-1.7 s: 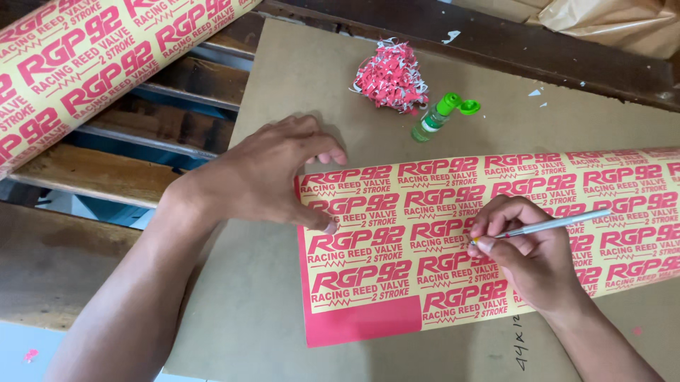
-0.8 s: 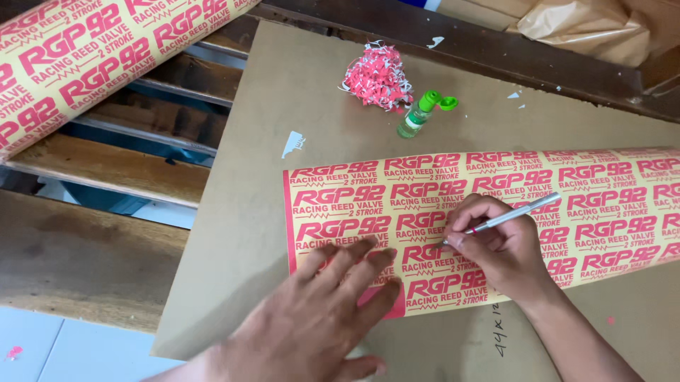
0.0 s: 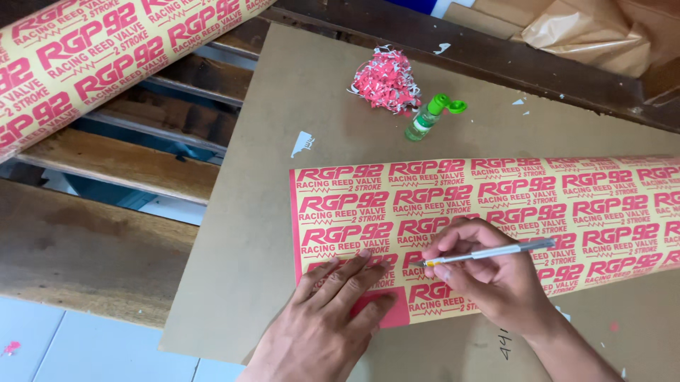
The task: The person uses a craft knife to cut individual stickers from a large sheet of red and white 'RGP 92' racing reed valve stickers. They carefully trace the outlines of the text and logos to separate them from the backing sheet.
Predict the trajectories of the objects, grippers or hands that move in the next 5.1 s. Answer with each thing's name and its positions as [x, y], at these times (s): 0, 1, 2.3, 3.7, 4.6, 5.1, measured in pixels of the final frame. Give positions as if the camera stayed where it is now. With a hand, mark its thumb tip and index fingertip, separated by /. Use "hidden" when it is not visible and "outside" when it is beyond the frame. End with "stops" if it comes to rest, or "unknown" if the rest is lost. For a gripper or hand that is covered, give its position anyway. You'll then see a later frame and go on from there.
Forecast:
silver craft knife: [484, 254] [478, 238] [477, 237] [503, 226] [511, 216] [506, 215]
red and yellow RGP 92 sticker sheet: [491, 233] [504, 230] [538, 238] [512, 236] [518, 225] [521, 225]
small green flip-cap bottle: [426, 119] [426, 119] [425, 56] [448, 111] stops
left hand: [370, 314]/[387, 299] [404, 343]/[396, 319] [399, 39]/[381, 53] outside/[393, 308] [426, 352]/[369, 287] [441, 355]/[378, 288]
right hand: [441, 270]/[442, 252] [443, 259]/[445, 251] [444, 262]/[445, 256] [462, 235]/[468, 233] [463, 221]/[469, 223] [461, 221]/[465, 221]

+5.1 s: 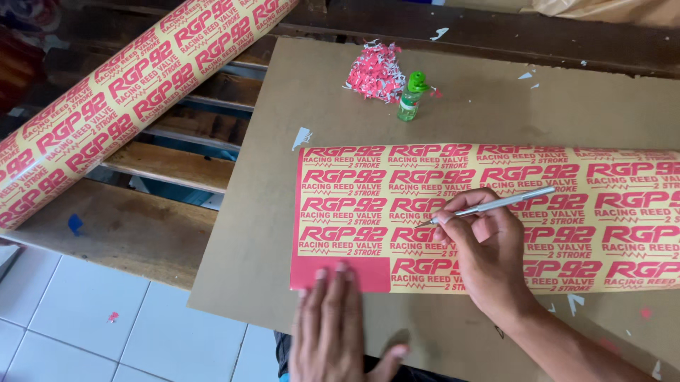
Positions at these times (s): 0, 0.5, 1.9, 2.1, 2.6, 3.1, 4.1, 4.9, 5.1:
silver craft knife: [488, 207] [480, 204] [478, 198] [478, 203] [488, 211] [446, 227] [437, 228] stops
left hand: [410, 344]/[351, 272] [376, 314]/[312, 257] [379, 319]/[322, 252] [301, 307]/[266, 275] [348, 307]/[344, 297] [358, 281]/[373, 277] [364, 295]/[383, 286] stops
right hand: [443, 215]/[447, 215] [433, 216]/[438, 215] [430, 214]/[436, 211] [432, 216]/[435, 215] [448, 224]/[447, 220] [410, 251]/[421, 249] [405, 257]/[413, 253] stops

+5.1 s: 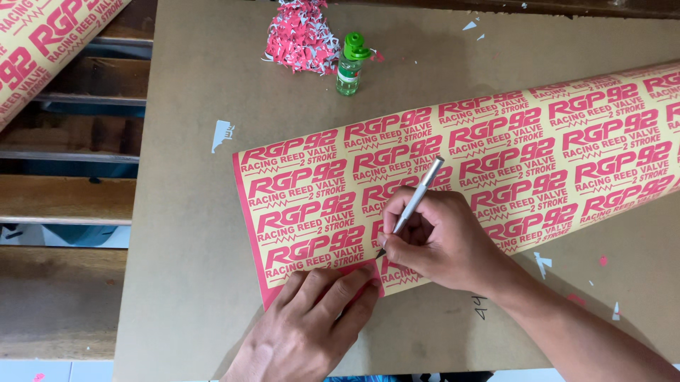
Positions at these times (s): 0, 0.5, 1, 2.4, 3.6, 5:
left hand: [354, 304]/[372, 286] [353, 302]/[374, 284] [352, 305]/[373, 284] [364, 310]/[382, 291] [363, 316]/[380, 288] [366, 314]/[382, 302]

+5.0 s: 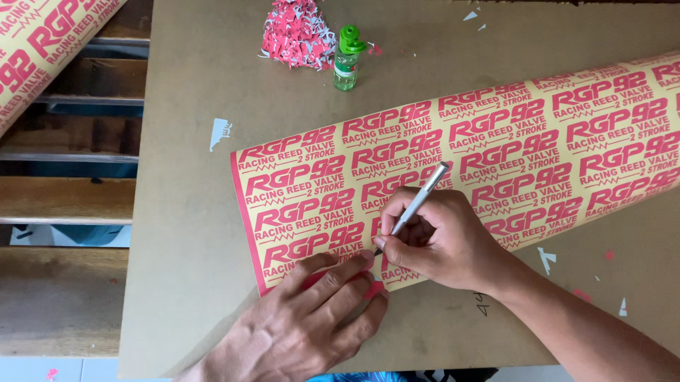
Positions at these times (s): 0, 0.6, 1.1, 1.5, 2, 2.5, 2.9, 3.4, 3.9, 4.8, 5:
silver craft knife: [412, 208] [425, 196] [428, 194] [427, 192] [427, 191] [426, 192] [407, 229] [405, 231] [409, 224] [416, 214] [424, 204]
left hand: [365, 312]/[381, 300] [368, 314]/[384, 296] [370, 317]/[383, 297] [368, 309]/[381, 299] [377, 309]/[381, 302] [370, 308]/[375, 291] stops
right hand: [375, 243]/[389, 241] [387, 228]/[399, 225] [386, 226]/[400, 222] [384, 224]/[400, 222] [387, 225]/[398, 221] [387, 225]/[401, 221] [373, 265]/[387, 259] [372, 266]/[383, 258] [373, 259]/[386, 251] [377, 253]/[391, 247] [383, 247]/[398, 238]

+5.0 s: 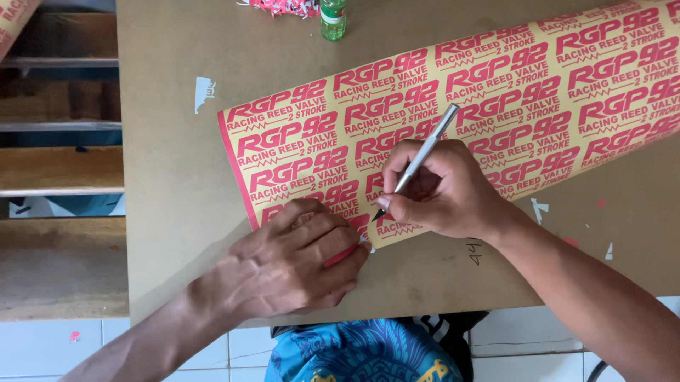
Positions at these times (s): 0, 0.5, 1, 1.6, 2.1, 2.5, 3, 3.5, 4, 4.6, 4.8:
silver craft knife: [415, 162] [420, 153] [447, 171] [415, 220] [414, 222] [417, 218] [417, 209] [417, 206] [417, 207] [482, 228] [448, 196]
red and yellow RGP 92 sticker sheet: [463, 124] [459, 125] [456, 121] [458, 121] [452, 136] [456, 129] [455, 121] [452, 123] [453, 131] stops
left hand: [358, 267]/[365, 249] [356, 276]/[352, 253] [348, 280]/[354, 254] [339, 258]/[338, 264] [324, 261]/[335, 262] [323, 273]/[331, 251] [320, 258]/[323, 245] [313, 258]/[316, 246] [308, 254]/[317, 252] stops
right hand: [376, 207]/[390, 197] [379, 192]/[392, 185] [402, 199]/[415, 195] [384, 194]/[391, 174] [373, 208]/[389, 181] [378, 206]/[392, 177] [371, 199]/[389, 174] [360, 213]/[389, 173] [361, 215]/[387, 173] [420, 193]/[404, 172] [385, 188]/[366, 179]

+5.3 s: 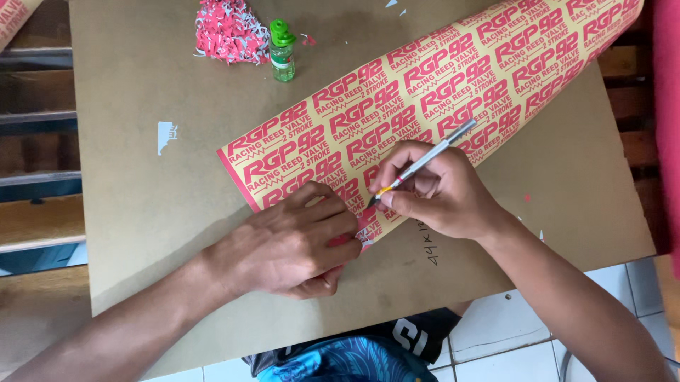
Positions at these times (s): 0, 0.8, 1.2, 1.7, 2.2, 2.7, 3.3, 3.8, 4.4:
silver craft knife: [421, 162] [404, 159] [402, 158] [397, 158] [403, 160] [408, 166] [404, 180] stops
right hand: [385, 197]/[385, 186] [380, 191]/[386, 188] [377, 190]/[385, 188] [374, 191]/[381, 186] [374, 197]/[382, 185] [378, 202]/[387, 194] [380, 216]/[389, 210] stops

